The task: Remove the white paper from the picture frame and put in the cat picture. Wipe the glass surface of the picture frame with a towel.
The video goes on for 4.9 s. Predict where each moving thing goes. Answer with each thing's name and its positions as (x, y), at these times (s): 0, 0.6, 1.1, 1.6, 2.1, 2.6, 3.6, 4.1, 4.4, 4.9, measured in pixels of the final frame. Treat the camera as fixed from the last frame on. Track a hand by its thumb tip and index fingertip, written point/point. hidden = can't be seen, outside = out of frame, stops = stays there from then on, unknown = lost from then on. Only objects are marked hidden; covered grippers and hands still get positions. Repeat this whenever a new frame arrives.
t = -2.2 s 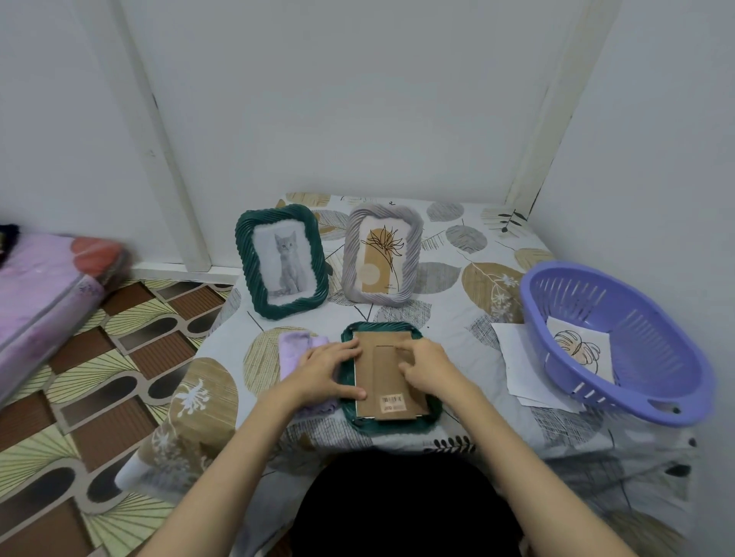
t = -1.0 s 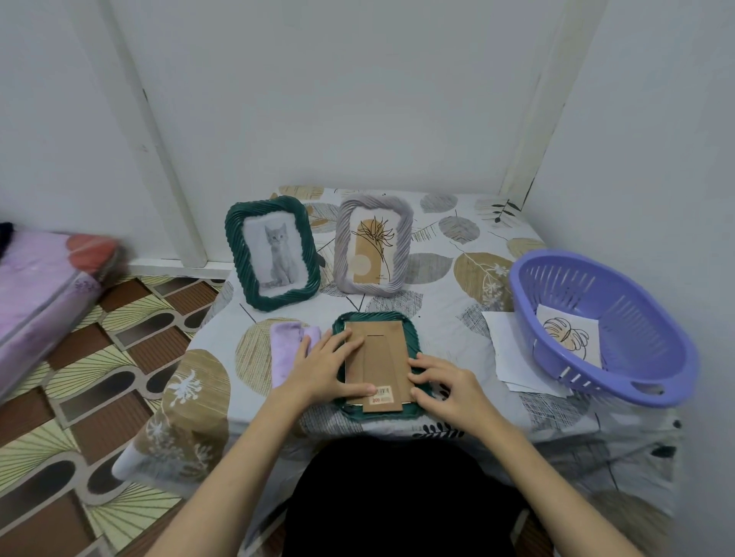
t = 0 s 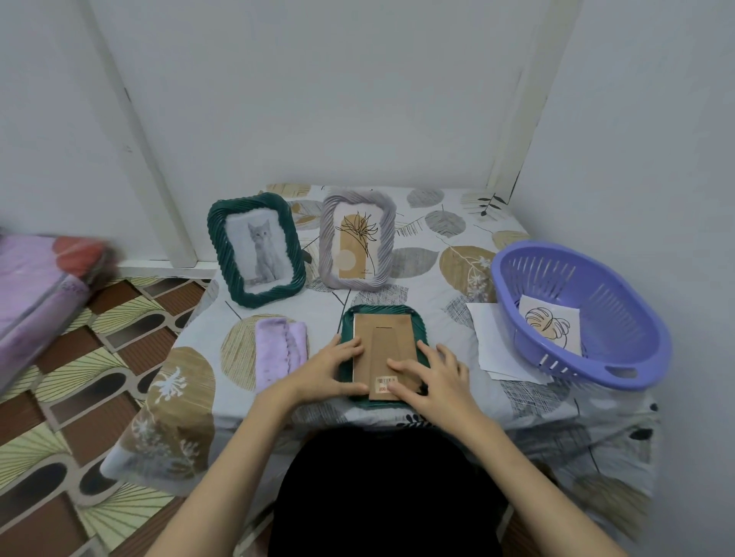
green rope-edged picture frame: (386, 356) (386, 356) (386, 356) (386, 356) (386, 356) (388, 354) (391, 341) (379, 367) stops
lilac folded towel: (280, 354) (280, 354) (280, 354) (280, 354) (280, 354) (280, 354) (280, 354) (280, 354) (285, 361) (393, 330)
left hand: (365, 387)/(362, 343) (364, 390)/(360, 348) (354, 330)/(347, 313) (366, 322)/(355, 304) (363, 323)/(358, 309) (362, 319)/(340, 295) (378, 350)/(337, 315) (322, 326)/(314, 305) (270, 357)/(270, 361) (349, 300)/(376, 312)
right hand: (391, 387)/(387, 363) (391, 387)/(386, 364) (386, 383)/(386, 363) (399, 319)/(409, 298) (396, 324)/(405, 310) (407, 320)/(419, 305) (418, 341)/(427, 308) (401, 390)/(431, 345) (391, 383)/(431, 345) (379, 305)/(391, 284)

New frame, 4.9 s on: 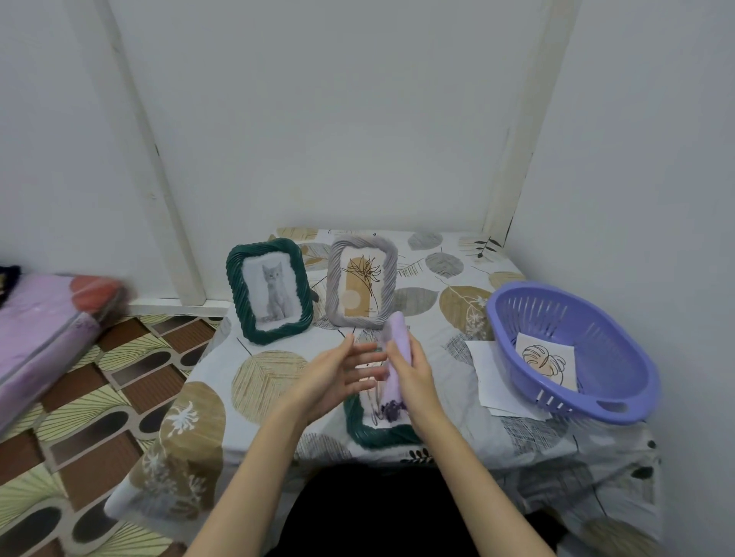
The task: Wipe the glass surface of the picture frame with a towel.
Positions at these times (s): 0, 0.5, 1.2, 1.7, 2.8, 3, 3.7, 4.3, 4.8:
lilac folded towel: (396, 364) (386, 365) (391, 381) (374, 376) (405, 411) (392, 405) (403, 406) (410, 416) (393, 411)
left hand: (355, 336)/(380, 347) (358, 388)/(346, 354) (363, 412)/(349, 356) (364, 422)/(350, 356) (387, 444)/(353, 365) (386, 440)/(353, 364) (387, 443)/(355, 365) (386, 454)/(358, 365) (382, 447)/(358, 364)
right hand: (383, 340)/(394, 322) (372, 362)/(377, 346) (389, 375)/(383, 363) (367, 367)/(363, 352) (396, 420)/(390, 420) (373, 410)/(368, 413) (396, 402)/(389, 398) (403, 414)/(395, 414) (380, 418)/(373, 416)

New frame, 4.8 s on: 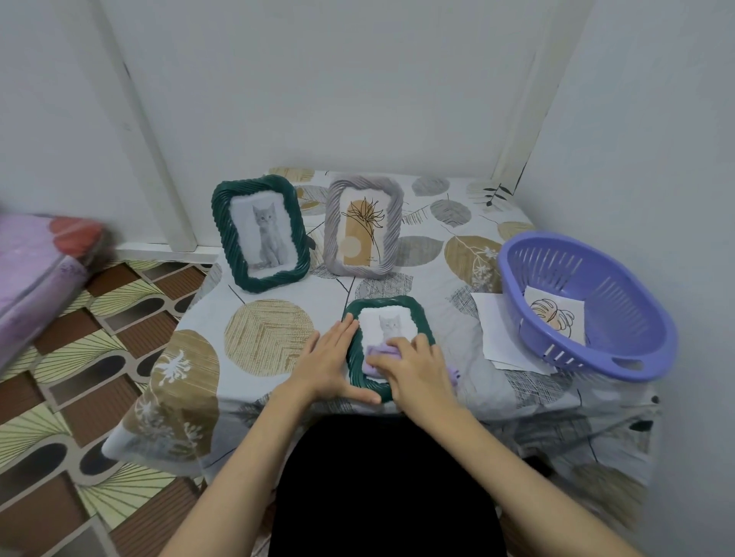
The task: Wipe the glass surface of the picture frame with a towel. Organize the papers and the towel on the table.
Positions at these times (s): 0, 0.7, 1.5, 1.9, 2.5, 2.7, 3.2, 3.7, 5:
green rope-edged picture frame: (389, 348) (391, 348) (394, 349) (391, 349) (434, 311) (456, 303) (472, 245) (467, 225) (460, 236)
lilac folded towel: (393, 362) (385, 352) (305, 338) (278, 343) stops
left hand: (383, 401)/(357, 315) (383, 402)/(355, 316) (295, 328)/(302, 287) (347, 332)/(332, 317) (394, 301)/(380, 237) (414, 291)/(405, 218) (432, 243)/(423, 183) (433, 231)/(443, 175) (492, 322)/(472, 306)
right hand: (380, 370)/(374, 368) (394, 350)/(383, 333) (425, 338)/(420, 315) (421, 346)/(431, 337) (464, 319)/(483, 282) (472, 289)/(487, 242) (499, 230)/(519, 172) (485, 236)/(503, 177) (619, 315)/(626, 291)

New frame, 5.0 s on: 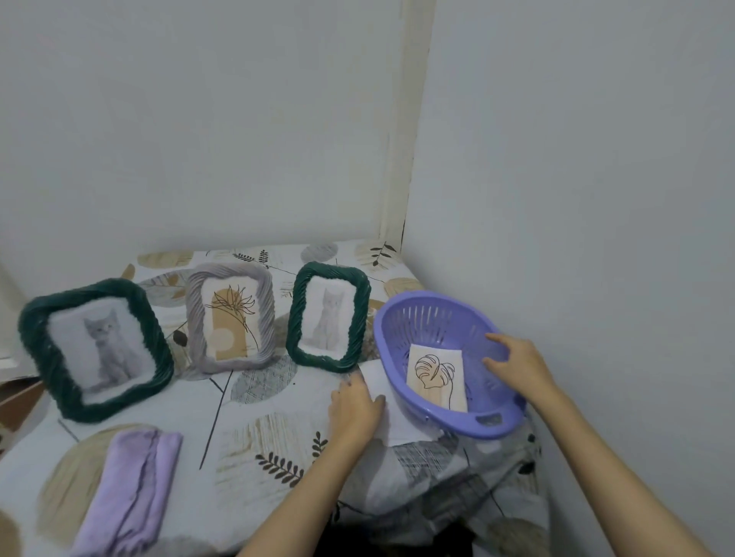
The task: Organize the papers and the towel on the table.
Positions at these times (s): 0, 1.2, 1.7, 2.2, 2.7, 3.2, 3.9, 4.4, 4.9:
stack of white papers: (393, 408) (303, 390) (317, 366) (396, 349) (309, 383) (362, 330) (444, 388) (433, 388) (433, 388)
purple plastic basket: (449, 364) (435, 370) (448, 370) (457, 375) stops
left hand: (379, 394)/(359, 379) (306, 399)/(297, 385) (321, 374)/(315, 343) (374, 325)/(385, 334) (294, 400)/(273, 365) (341, 347)/(328, 319) (420, 369)/(432, 369) (369, 366)/(363, 345) (53, 494)/(38, 481)
right hand: (485, 365)/(487, 338) (502, 382)/(487, 351) (516, 375)/(493, 347) (391, 331)/(387, 322) (321, 406)/(324, 373) (392, 341)/(397, 311) (463, 368)/(460, 369) (450, 353)/(435, 339) (191, 461)/(175, 454)

